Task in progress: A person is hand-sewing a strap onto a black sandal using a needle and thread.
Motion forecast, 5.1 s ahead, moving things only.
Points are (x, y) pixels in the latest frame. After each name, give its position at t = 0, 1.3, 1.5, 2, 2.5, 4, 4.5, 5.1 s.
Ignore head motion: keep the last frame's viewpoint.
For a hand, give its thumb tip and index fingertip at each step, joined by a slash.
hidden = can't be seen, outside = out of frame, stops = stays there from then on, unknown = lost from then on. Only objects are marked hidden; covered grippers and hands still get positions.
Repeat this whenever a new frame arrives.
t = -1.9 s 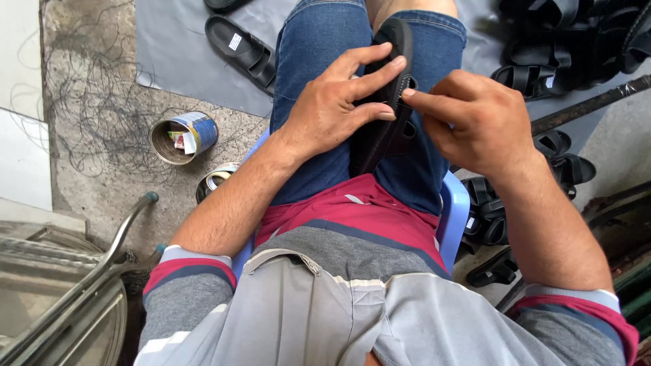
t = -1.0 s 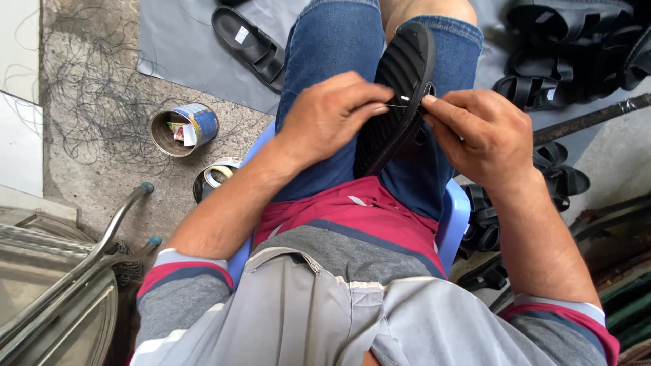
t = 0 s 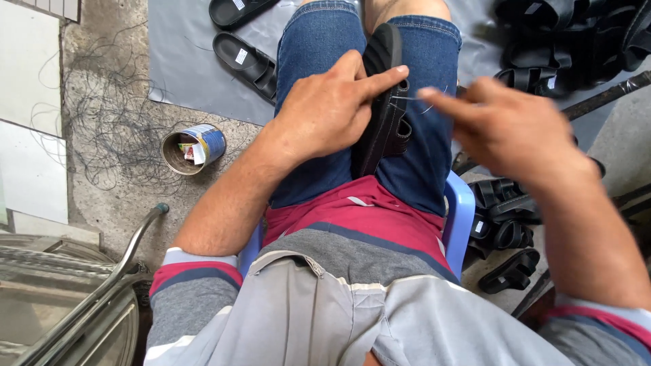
black sandal with stitched edge: (384, 104) (388, 100) (387, 103) (385, 100) (386, 102) (391, 92) stops
sewing awl needle: (427, 99) (417, 115) (458, 126) (450, 114) (442, 103) (401, 94) (405, 94) (402, 88)
sewing thread: (409, 99) (400, 105) (405, 113) (402, 104) (401, 90) (375, 99) stops
left hand: (365, 102)/(405, 68) (382, 123)/(393, 118) (376, 122)/(381, 101) (351, 128)/(362, 131) (384, 134)/(386, 80) (385, 112)/(391, 52) (395, 113)/(400, 61) (338, 116)/(339, 116)
right hand: (454, 133)/(425, 92) (404, 111)/(408, 106) (424, 136)/(424, 134) (417, 97)/(421, 93) (413, 94)/(411, 88) (431, 108)/(407, 90) (429, 96)/(410, 91) (420, 92)/(411, 85)

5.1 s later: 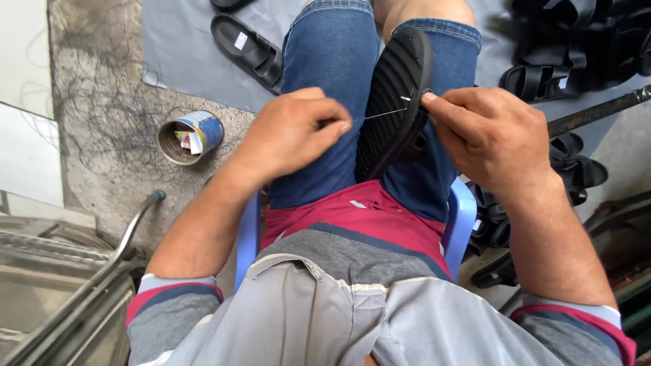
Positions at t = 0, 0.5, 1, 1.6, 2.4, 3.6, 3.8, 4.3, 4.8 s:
black sandal with stitched edge: (398, 106) (404, 114) (412, 117) (450, 109) (450, 109) (405, 111) (406, 110) (407, 105) (405, 101)
sewing awl needle: (415, 101) (411, 103) hidden hidden hidden (455, 104) (468, 114) (421, 92) (417, 91)
sewing thread: (382, 114) (401, 108) (447, 105) (449, 110) (451, 117) (425, 96) (432, 104) (409, 99) (409, 99)
left hand: (345, 125)/(347, 125) (389, 119)/(406, 88) (418, 131)/(434, 74) (392, 107)/(401, 98) (407, 132)/(412, 128) (385, 111)/(402, 91) (376, 116)/(397, 89) (395, 119)/(413, 64) (396, 117)/(413, 64)
right hand: (434, 105)/(424, 99) (431, 115)/(423, 97) (503, 124)/(476, 84) (428, 129)/(428, 114) (463, 119)/(463, 114) (426, 88)/(427, 82) (436, 99)/(436, 89) (456, 104)/(430, 88) (455, 104)/(423, 86)

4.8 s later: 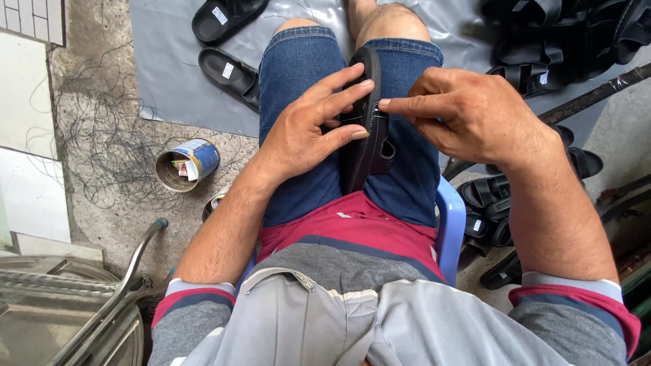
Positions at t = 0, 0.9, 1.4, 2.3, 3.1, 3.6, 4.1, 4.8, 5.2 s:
black sandal with stitched edge: (368, 118) (364, 117) (367, 120) (364, 116) (371, 120) (375, 130) (370, 121) stops
sewing awl needle: (378, 108) (380, 110) (379, 109) (378, 107) (405, 101) (423, 96) (392, 130) (448, 48) (445, 53)
sewing thread: (361, 120) (361, 120) (361, 120) (347, 119) (383, 111) (409, 104) (381, 116) (386, 120) (380, 117)
left hand: (361, 133)/(368, 85) (369, 133)/(371, 84) (371, 134)/(375, 89) (333, 127)/(337, 119) (350, 123)/(390, 84) (393, 113)/(398, 104) (369, 140)/(369, 134) (340, 151)/(354, 161) (363, 143)/(368, 100)
right hand: (417, 116)/(383, 102) (405, 114)/(384, 110) (418, 122)/(386, 111) (398, 113)/(389, 104) (415, 131)/(389, 108) (462, 111)/(429, 79) (384, 124)/(388, 107) (413, 74)/(416, 83) (409, 77)/(417, 84)

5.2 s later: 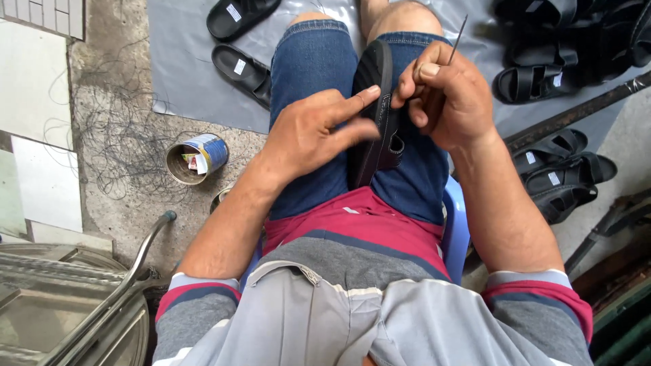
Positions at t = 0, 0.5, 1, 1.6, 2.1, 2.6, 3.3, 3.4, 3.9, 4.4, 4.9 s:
sewing awl needle: (457, 45) (422, 70) (391, 93) (395, 95) (395, 90) (397, 89) (391, 89) (391, 91) (384, 95) (416, 96) (451, 97)
sewing thread: (390, 106) (412, 98) hidden hidden hidden hidden (362, 109) (359, 113) (369, 101) (413, 95) (401, 101)
left hand: (372, 135)/(378, 91) (272, 81)/(276, 122) (371, 123)/(378, 71) (379, 122)/(381, 65) (386, 119)/(388, 70) (392, 118)/(390, 65) (333, 124)/(335, 123) (331, 134)/(336, 133) (358, 108)/(350, 80) (369, 99)/(399, 78) (395, 103)/(401, 95)
right hand: (420, 69)/(427, 76) (455, 95)/(456, 61) (428, 96)/(394, 86) (433, 95)/(399, 87) (426, 96)/(401, 87) (417, 91)/(403, 84) (416, 93)/(401, 84) (416, 99)/(399, 84) (405, 110)/(391, 89) (484, 102)/(447, 65) (411, 108)/(413, 52)

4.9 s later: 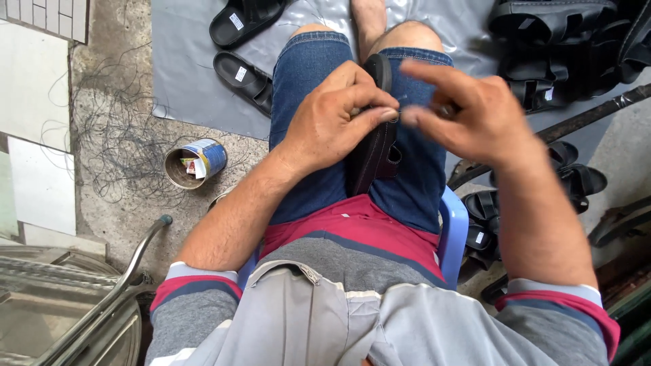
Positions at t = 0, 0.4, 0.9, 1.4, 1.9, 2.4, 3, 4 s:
sewing awl needle: (446, 109) (406, 113) (440, 110) (454, 31) (425, 110) (422, 60) (434, 50) (391, 118)
sewing thread: (398, 112) (387, 112) (389, 117) (389, 113) (388, 109) hidden hidden (415, 101)
left hand: (392, 114)/(397, 106) (380, 139)/(383, 130) (365, 137)/(368, 96) (333, 150)/(364, 140) (366, 137)/(367, 98) (367, 136)/(365, 92) (355, 121)/(369, 93) (370, 140)/(378, 83)
right hand: (407, 118)/(409, 66) (398, 107)/(411, 109) (406, 122)/(415, 129) (416, 61)/(421, 70) (399, 113)/(400, 102) (394, 86)/(381, 89) (394, 74)/(404, 83) (420, 131)/(397, 116)

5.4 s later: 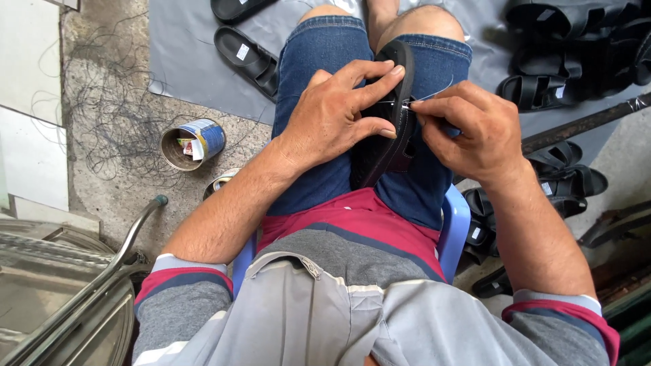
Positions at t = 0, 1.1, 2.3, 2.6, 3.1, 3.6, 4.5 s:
black sandal with stitched edge: (390, 116) (392, 118) (397, 119) (398, 129) (392, 122) (383, 133) (393, 132)
sewing awl needle: (405, 105) (398, 104) hidden hidden (449, 126) (425, 112) (435, 134)
sewing thread: (437, 90) (398, 93) (413, 105) (419, 107) (416, 109) hidden hidden
left hand: (396, 133)/(402, 73) (376, 113)/(386, 104) (417, 126)/(410, 93) (408, 113)/(409, 108) (396, 89)/(396, 83) (387, 88)/(389, 80) (362, 153)/(376, 105)
right hand: (426, 107)/(417, 105) (422, 118)/(409, 103) (479, 126)/(447, 102) (477, 121)/(439, 93) (418, 124)/(426, 111) (399, 111)/(403, 102) (406, 122)/(406, 116)

